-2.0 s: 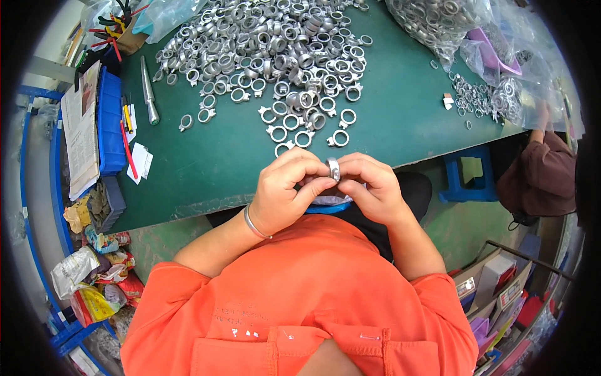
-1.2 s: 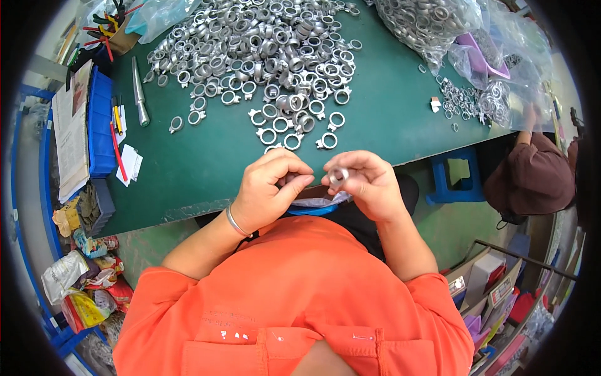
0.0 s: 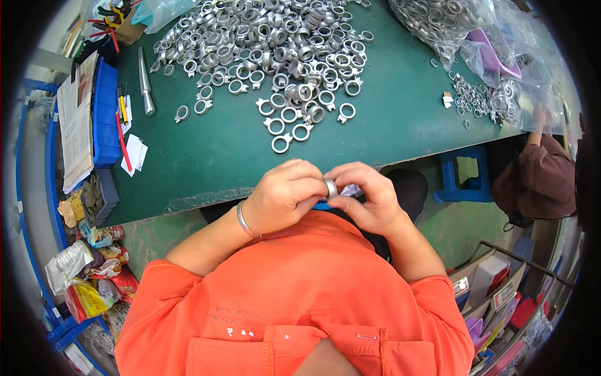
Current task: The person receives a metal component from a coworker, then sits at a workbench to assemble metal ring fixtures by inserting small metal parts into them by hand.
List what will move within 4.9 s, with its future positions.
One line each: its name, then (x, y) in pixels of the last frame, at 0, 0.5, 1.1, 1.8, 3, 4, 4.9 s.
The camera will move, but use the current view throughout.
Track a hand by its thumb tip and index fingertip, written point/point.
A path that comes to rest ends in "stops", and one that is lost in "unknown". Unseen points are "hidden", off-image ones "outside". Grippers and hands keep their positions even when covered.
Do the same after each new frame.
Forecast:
silver metal ring: (347, 111) (345, 122) (334, 183) hidden hidden hidden hidden
silver metal ring: (300, 133) (300, 133) (300, 133) (319, 164) hidden hidden hidden
silver metal ring: (281, 144) (285, 146) (301, 152) (301, 152) (301, 152) (342, 180) hidden
silver metal ring: hidden hidden hidden hidden hidden (357, 126) (330, 176)
left hand: (321, 194)/(325, 190) (287, 153)/(285, 131) (321, 186)/(327, 182) (312, 178)/(306, 168) (311, 139)/(312, 111) (329, 183)/(330, 178) (325, 190)/(325, 179)
right hand: (331, 201)/(336, 184) (355, 130)/(351, 122) (334, 196)/(345, 184) (330, 174)/(330, 168) (328, 139)/(327, 118) (340, 193)/(336, 178) (335, 186)/(336, 181)

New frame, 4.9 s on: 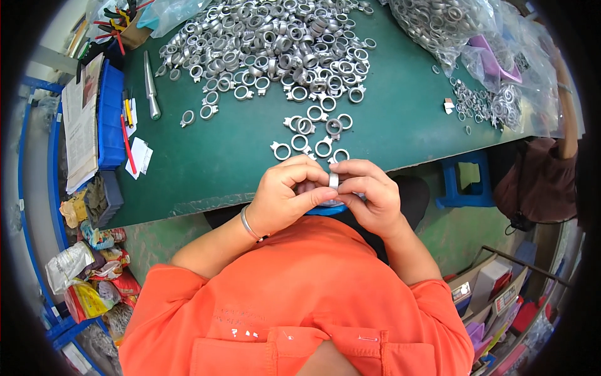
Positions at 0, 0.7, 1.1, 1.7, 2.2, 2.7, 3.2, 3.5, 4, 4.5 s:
silver metal ring: (333, 180) (336, 202) hidden hidden hidden hidden hidden hidden hidden hidden
silver metal ring: (340, 156) (340, 156) (336, 168) hidden hidden hidden hidden hidden hidden hidden
silver metal ring: (323, 149) (323, 149) (323, 149) (323, 149) (337, 172) hidden hidden hidden hidden hidden
silver metal ring: (333, 126) (333, 126) (333, 126) (333, 126) (333, 126) (333, 126) (356, 158) (360, 166) hidden hidden
silver metal ring: (344, 121) (344, 121) (344, 121) (344, 121) (344, 121) (344, 121) (344, 121) (344, 121) (344, 121) (355, 156)
left hand: (328, 194)/(329, 184) (313, 195)/(312, 188) (304, 175)/(302, 167) stops
right hand: (338, 191)/(339, 185) (337, 211)/(338, 197) (344, 176)/(343, 169) (351, 181)/(343, 175) (345, 182)/(351, 178) (353, 186)/(351, 180) (356, 151)/(351, 144) (355, 158)/(350, 158) (353, 151)/(348, 148) (355, 163)/(353, 159)

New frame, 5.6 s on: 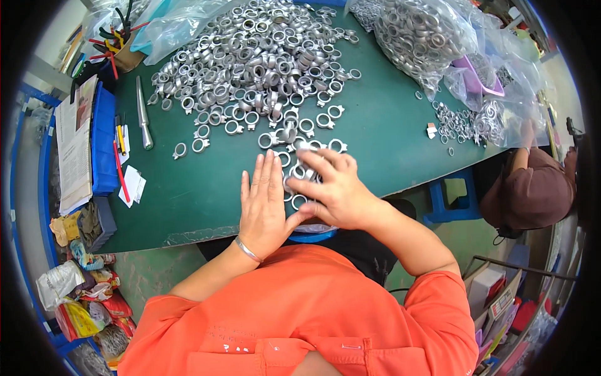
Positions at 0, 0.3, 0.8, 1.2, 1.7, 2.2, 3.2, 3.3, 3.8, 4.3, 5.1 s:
silver metal ring: (334, 112) (335, 111) (346, 176) (350, 217) hidden hidden hidden hidden hidden hidden hidden
silver metal ring: hidden hidden hidden hidden (332, 186) (357, 198) hidden hidden hidden hidden hidden
left hand: (309, 210)/(277, 158) (312, 211)/(280, 158) (310, 209)/(279, 157) (310, 206)/(280, 158) (312, 209)/(284, 160) (316, 245)/(326, 230) (307, 240)/(312, 236) stops
right hand: (303, 203)/(294, 178) (337, 114)/(341, 113) (355, 182)/(352, 179) (356, 224)/(357, 214) (333, 175)/(342, 167) (362, 207)/(367, 201) (353, 207)/(353, 197) (356, 214)/(359, 206) (344, 204)/(355, 203) (352, 216)/(359, 211) (324, 217)/(332, 207)

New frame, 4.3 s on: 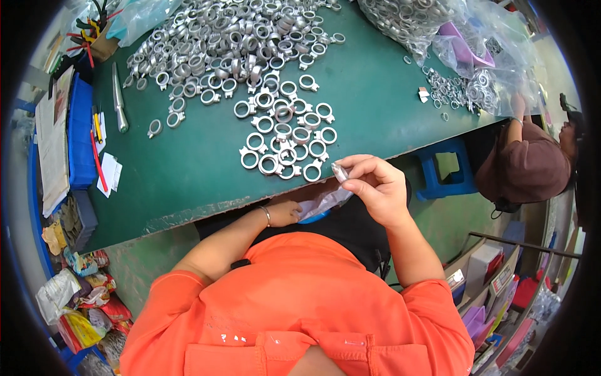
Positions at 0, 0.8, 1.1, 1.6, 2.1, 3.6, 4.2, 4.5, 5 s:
silver metal ring: (312, 173) (317, 173) (324, 187) hidden hidden hidden hidden hidden hidden
silver metal ring: (317, 149) (317, 149) (317, 149) (319, 149) (339, 176) hidden hidden hidden hidden
silver metal ring: (328, 135) (328, 135) (328, 135) (328, 135) (328, 135) (330, 195) hidden hidden hidden
silver metal ring: hidden hidden hidden hidden (300, 135) (300, 135) (317, 148) (328, 175) hidden
left hand: (296, 220)/(300, 211) (298, 221)/(302, 213) (298, 220)/(301, 211) (297, 221)/(299, 210) (298, 219)/(300, 213) (306, 224)/(318, 209) (234, 215)/(236, 197) (182, 177)/(182, 170) (186, 177)/(186, 172)
right hand: (344, 184)/(351, 178) (313, 188)/(321, 176) (336, 198)/(338, 191) (316, 166)/(326, 155) (352, 176)/(338, 160) (340, 205)/(343, 194) (321, 160)/(328, 156) (338, 185)/(343, 173) (312, 140)/(318, 131)

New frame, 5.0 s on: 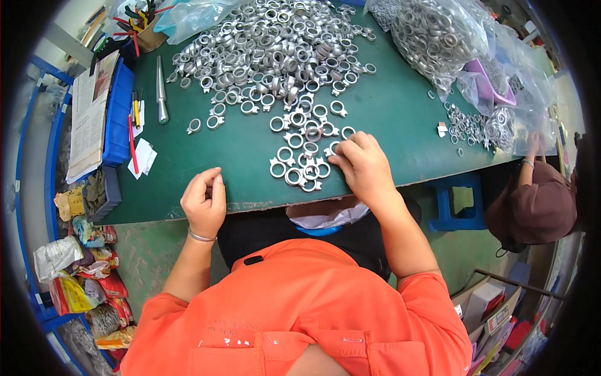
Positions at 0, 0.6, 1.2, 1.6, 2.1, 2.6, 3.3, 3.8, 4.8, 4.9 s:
silver metal ring: (335, 149) (341, 207) hidden hidden hidden hidden hidden hidden hidden hidden
silver metal ring: (348, 133) (348, 133) (350, 162) hidden hidden hidden hidden hidden hidden hidden
silver metal ring: hidden hidden (295, 177) (294, 167) (306, 178) (324, 196) hidden hidden hidden hidden
silver metal ring: hidden hidden hidden (334, 156) (333, 165) (334, 186) hidden hidden hidden hidden
silver metal ring: hidden hidden hidden hidden (301, 166) (301, 166) (302, 170) (319, 196) hidden hidden
silver metal ring: hidden hidden hidden (325, 172) (325, 172) (325, 172) (324, 172) (333, 201) hidden hidden
silver metal ring: hidden hidden hidden hidden (297, 152) (297, 152) (297, 152) (297, 152) (319, 180) (322, 184)
silver metal ring: hidden hidden hidden hidden hidden (335, 154) (335, 154) (335, 154) (330, 187) (334, 190)
left hand: (216, 174)/(217, 170) (216, 175)/(217, 170) (307, 190)/(308, 154) (297, 178)/(297, 158) (306, 189)/(303, 170) (313, 198)/(317, 186) (297, 176)/(297, 168) (310, 204)/(308, 199) (306, 188)/(309, 183) (309, 192)/(310, 187)
right hand: (334, 159)/(340, 151) (346, 222)/(350, 217) (357, 166)/(350, 146) (360, 210)/(351, 205) (337, 177)/(340, 164) (342, 201)/(334, 178) (331, 188)/(332, 180) (342, 211)/(337, 193) (337, 190)/(328, 171) (339, 193)/(330, 175)

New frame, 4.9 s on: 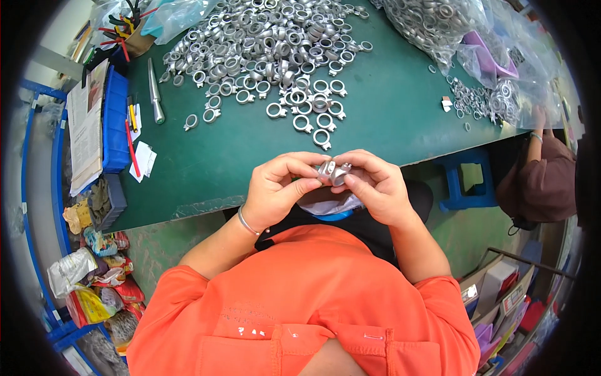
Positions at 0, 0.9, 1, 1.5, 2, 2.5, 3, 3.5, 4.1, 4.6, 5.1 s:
silver metal ring: (340, 175) (351, 188) hidden hidden hidden hidden hidden hidden hidden hidden hidden
silver metal ring: (301, 122) (301, 122) (299, 118) (299, 148) (330, 186) hidden hidden hidden hidden hidden hidden
silver metal ring: (324, 120) (324, 120) (324, 120) (343, 142) (346, 196) hidden hidden hidden hidden hidden hidden
silver metal ring: (321, 137) (321, 137) (321, 137) (321, 137) (321, 137) (321, 163) (323, 169) (342, 176) hidden hidden hidden
silver metal ring: hidden hidden hidden hidden (335, 108) (335, 108) (349, 132) (350, 135) (350, 135) (356, 160) (354, 180)
silver metal ring: hidden hidden hidden hidden hidden hidden hidden hidden hidden (335, 156) (345, 179)
left hand: (314, 179)/(315, 174) (333, 190)/(336, 180) (311, 150)/(314, 135) (311, 157)/(306, 143) (333, 190)/(331, 180) (321, 161)/(322, 146) (321, 180)/(318, 166) (330, 188)/(325, 168) (320, 129)/(321, 112) (331, 162)/(330, 146) (339, 196)/(333, 181)
right hand: (346, 177)/(335, 159) (366, 185)/(359, 177) (358, 160)/(347, 150) (343, 151)/(346, 134) (343, 191)/(338, 178) (359, 193)/(357, 188) (347, 140)/(352, 132) (343, 188)/(344, 162) (351, 156)/(356, 147) (360, 166)/(362, 158) (350, 184)/(342, 171)

